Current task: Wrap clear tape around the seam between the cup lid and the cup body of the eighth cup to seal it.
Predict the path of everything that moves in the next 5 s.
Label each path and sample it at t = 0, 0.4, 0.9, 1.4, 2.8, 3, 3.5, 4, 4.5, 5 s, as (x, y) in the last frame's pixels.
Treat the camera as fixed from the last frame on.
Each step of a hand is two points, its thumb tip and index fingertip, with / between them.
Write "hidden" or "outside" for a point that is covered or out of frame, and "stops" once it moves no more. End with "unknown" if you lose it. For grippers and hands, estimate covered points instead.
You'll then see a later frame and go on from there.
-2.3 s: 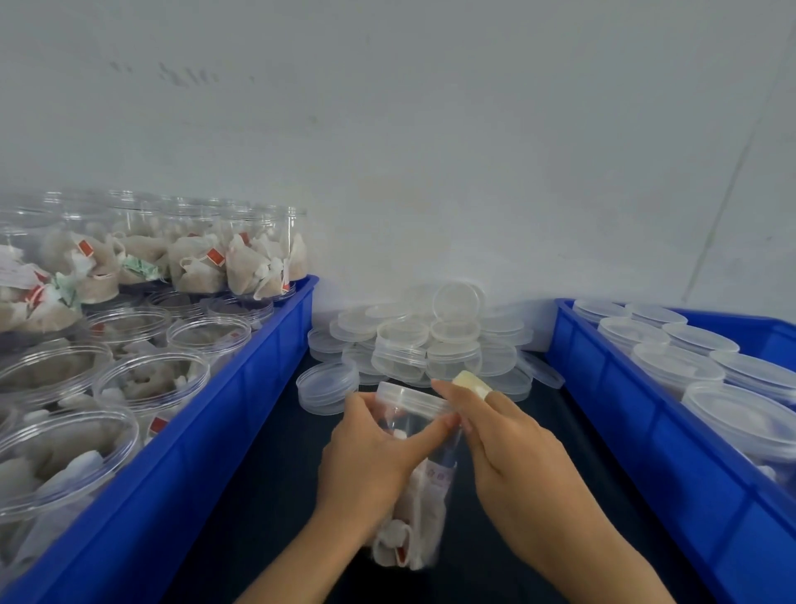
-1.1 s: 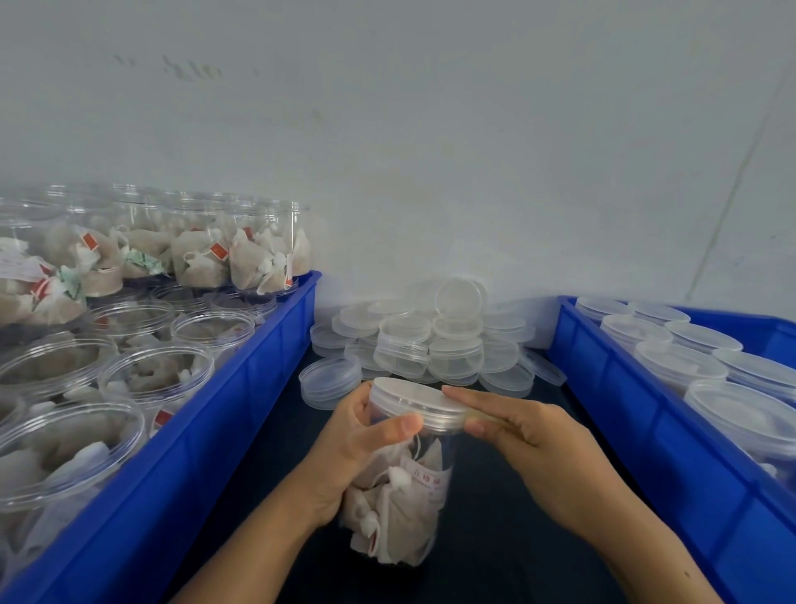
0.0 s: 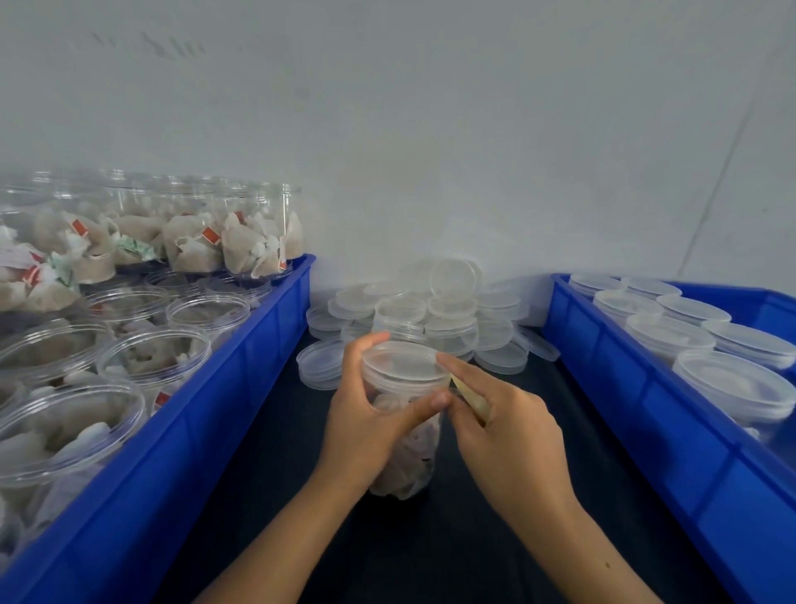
lidded clear cup with white bags: (404, 421) (398, 426) (398, 442) (392, 465) (398, 434) (394, 434) (389, 438) (395, 448) (388, 429) (387, 432)
roll of clear tape: (471, 401) (493, 454) (482, 427) hidden (465, 398) (470, 401) (488, 411) (492, 414) (482, 407) (472, 401)
left hand: (456, 405)/(396, 331) (448, 409)/(402, 351) (424, 412)/(406, 357) (416, 410)/(418, 374) (447, 378)/(380, 338) (444, 379)/(386, 343) (430, 404)/(399, 354) (424, 416)/(402, 354) (403, 367)/(394, 331) (430, 398)/(393, 344)
right hand: (444, 391)/(433, 346) (445, 391)/(433, 347) (454, 396)/(453, 393) (452, 399)/(449, 387) (436, 382)/(427, 347) (433, 399)/(425, 337) (471, 398)/(449, 356) (450, 390)/(434, 347) (442, 386)/(441, 397) (449, 379)/(438, 368)

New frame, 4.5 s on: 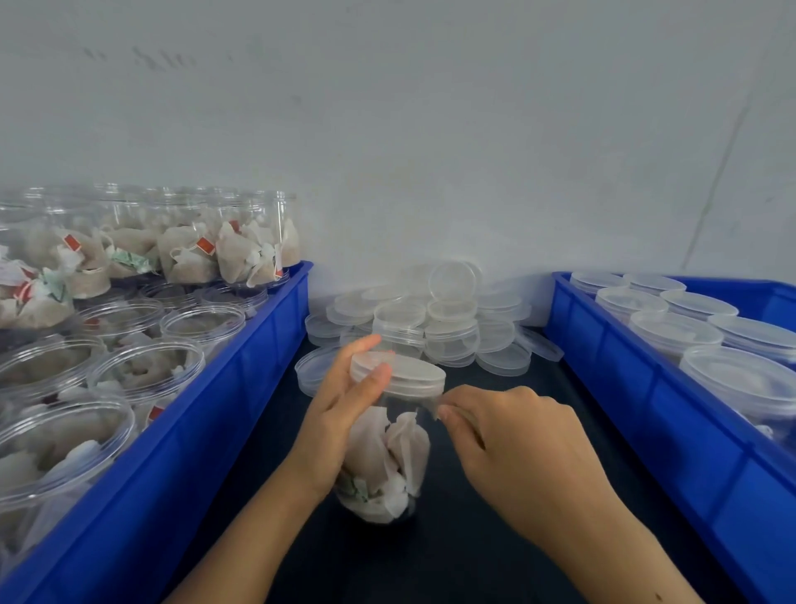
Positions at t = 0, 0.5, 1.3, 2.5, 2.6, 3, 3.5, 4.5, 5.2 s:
lidded clear cup with white bags: (387, 438) (386, 441) (392, 448) (410, 431) (413, 433) (413, 430) (413, 431) (379, 425) (374, 422)
roll of clear tape: (482, 413) (472, 406) hidden (478, 412) (486, 414) (468, 408) (484, 402) (512, 391) (468, 398)
left hand: (399, 373)/(390, 336) (428, 405)/(390, 349) (442, 426)/(404, 334) (463, 399)/(410, 361) (471, 395)/(410, 359) (472, 393)/(410, 357) (473, 393)/(403, 358) (434, 404)/(374, 364) (424, 389)/(358, 352)
right hand: (440, 392)/(440, 403) (447, 384)/(436, 374) (441, 391)/(435, 392) (458, 384)/(465, 397) (462, 381)/(472, 396) (474, 392)/(477, 392) (467, 381)/(470, 385) (519, 360)/(516, 369) (466, 387)/(462, 378)

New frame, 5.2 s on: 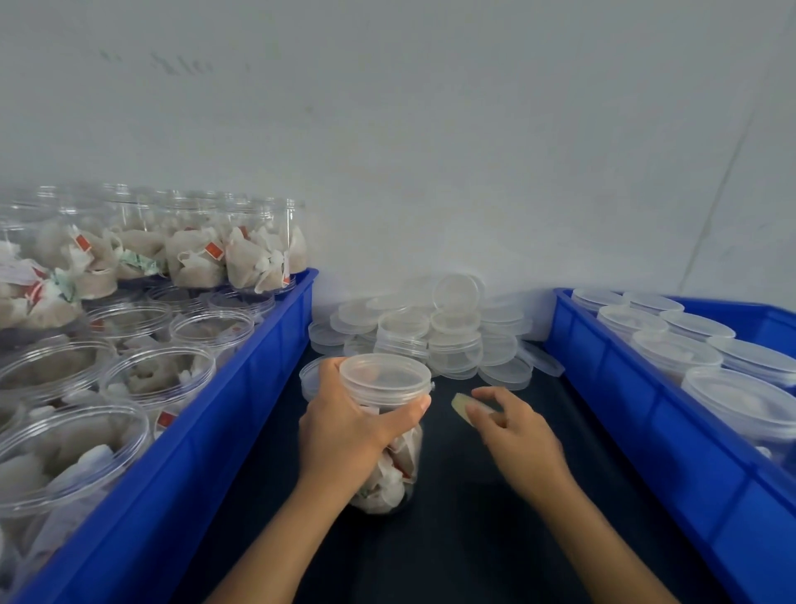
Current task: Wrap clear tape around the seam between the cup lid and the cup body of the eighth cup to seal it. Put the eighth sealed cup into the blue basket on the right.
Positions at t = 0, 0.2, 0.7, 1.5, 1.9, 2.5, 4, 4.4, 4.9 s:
lidded clear cup with white bags: (384, 433) (385, 432) (382, 433) (424, 446) (533, 402) outside outside stops
roll of clear tape: (473, 411) (482, 415) (475, 448) stops
left hand: (436, 402)/(368, 363) (435, 400)/(369, 362) (423, 396)/(377, 359) (473, 420)/(427, 372) (571, 372)/(513, 332) outside outside outside outside
right hand: (472, 401)/(468, 391) (460, 393)/(467, 400) (455, 395)/(457, 374) (477, 376)/(445, 356) (505, 407)/(555, 313) outside outside (788, 356)/(773, 361) (760, 313)/(752, 334)

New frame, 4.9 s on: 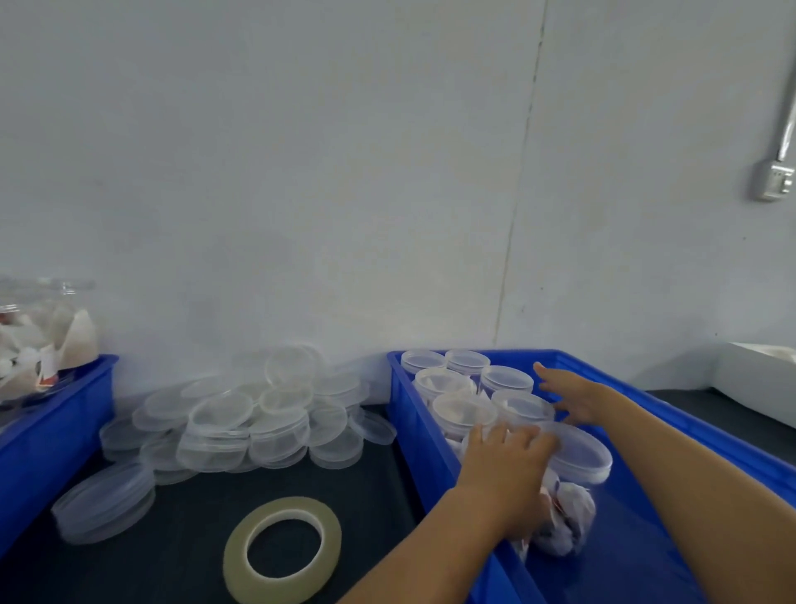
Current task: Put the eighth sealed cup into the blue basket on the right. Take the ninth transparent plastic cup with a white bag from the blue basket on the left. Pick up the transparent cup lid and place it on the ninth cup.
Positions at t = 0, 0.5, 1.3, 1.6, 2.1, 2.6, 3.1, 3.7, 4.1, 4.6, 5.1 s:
clear cup with white bags: (19, 349) (19, 349) (19, 349) (19, 349) (19, 349) (2, 338) (30, 345) (141, 325) (196, 452) (200, 525) (159, 536)
left hand: (541, 482)/(553, 433) (542, 477)/(554, 434) (536, 474)/(499, 426) (514, 485)/(494, 445) (253, 415)/(263, 422) outside (7, 379)/outside (120, 343)/(50, 316) (195, 489)/(120, 454) (200, 563)/(126, 521) (135, 551)/(110, 493)
right hand: (532, 367)/(535, 382) (517, 391)/(501, 382) (548, 397)/(572, 410) (566, 390)/(581, 409) (346, 408)/(326, 415) (78, 375)/(66, 365) (47, 320)/(13, 340) (121, 312)/(154, 311) (153, 487)/(191, 451) (167, 580)/(193, 525) (272, 452)/(272, 431)

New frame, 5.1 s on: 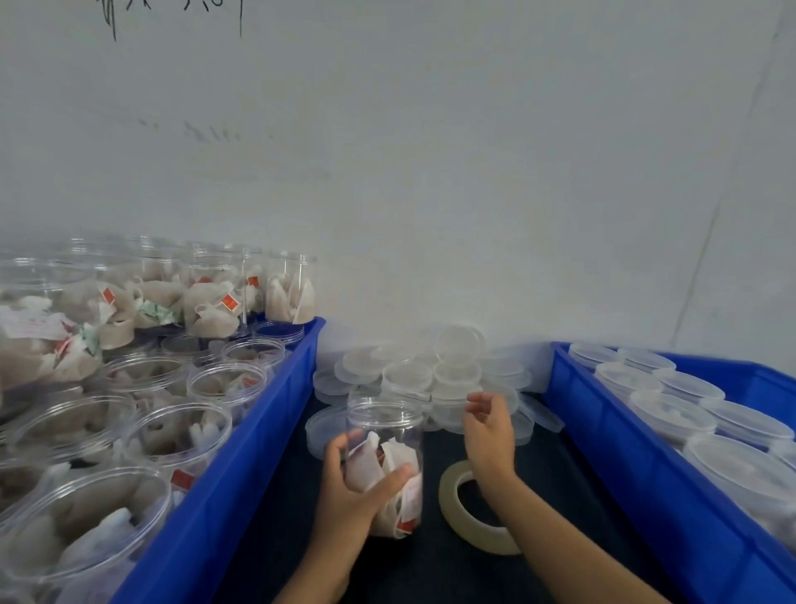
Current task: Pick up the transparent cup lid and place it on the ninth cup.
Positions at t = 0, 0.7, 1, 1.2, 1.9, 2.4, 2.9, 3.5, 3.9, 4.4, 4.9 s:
clear cup with white bags: (384, 467) (385, 469) (397, 477) (416, 486) (441, 508) (443, 497) (431, 473) (420, 487) (422, 489) (412, 487) (428, 492)
transparent cup lid: (458, 372) (453, 373) (466, 379) (459, 400) (461, 449) (474, 442) (485, 442) (482, 475) (480, 478) (474, 473) (487, 468)
left hand: (411, 471)/(371, 423) (410, 484)/(371, 428) (430, 497)/(385, 428) (455, 515)/(409, 431) (486, 546)/(447, 444) (458, 528)/(397, 454) (420, 499)/(380, 427) (396, 463)/(379, 418) (393, 453)/(430, 488) (387, 449)/(414, 457) (401, 458)/(443, 502)
right hand: (466, 417)/(469, 398) (426, 396)/(476, 366) (437, 385)/(484, 357) (468, 402)/(475, 389) (474, 456)/(471, 413) (483, 451)/(481, 419) (490, 446)/(483, 416) (472, 438)/(460, 409) (471, 472)/(457, 416) (460, 455)/(450, 413) (481, 449)/(470, 409)

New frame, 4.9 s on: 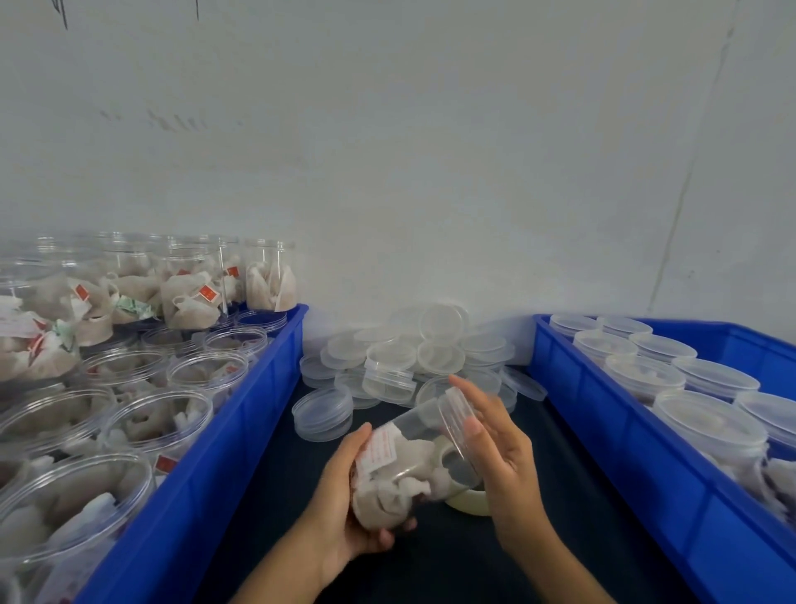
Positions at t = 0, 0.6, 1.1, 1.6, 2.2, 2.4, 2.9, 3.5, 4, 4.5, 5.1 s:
roll of clear tape: (470, 493) (470, 493) (470, 493) (470, 493) (470, 493) (470, 493) (470, 493) (470, 493) (470, 493) (474, 472) (465, 451)
clear cup with white bags: (409, 462) (405, 463) (408, 462) (404, 460) (401, 458) (402, 458) (409, 465) (419, 457) (384, 465) (385, 461) (366, 445)
transparent cup lid: (464, 435) (456, 434) (461, 435) (458, 431) (457, 430) (459, 431) (462, 425) (445, 426) (382, 419) (383, 415) (360, 401)
left hand: (380, 431)/(425, 470) (378, 429)/(425, 475) (375, 431)/(424, 467) (375, 433)/(422, 449) (375, 428)/(395, 435) (375, 428)/(404, 450) (376, 432)/(424, 461) (462, 528)/(414, 405) (429, 492)/(366, 412) (424, 492)/(367, 416) (399, 449)/(384, 404)
right hand: (454, 416)/(445, 380) (441, 423)/(432, 381) (444, 419)/(431, 384) (443, 416)/(428, 380) (442, 403)/(428, 378) (442, 421)/(427, 377) (444, 422)/(430, 381) (407, 449)/(432, 383) (415, 478)/(434, 413) (438, 489)/(442, 477) (473, 475)/(464, 470)

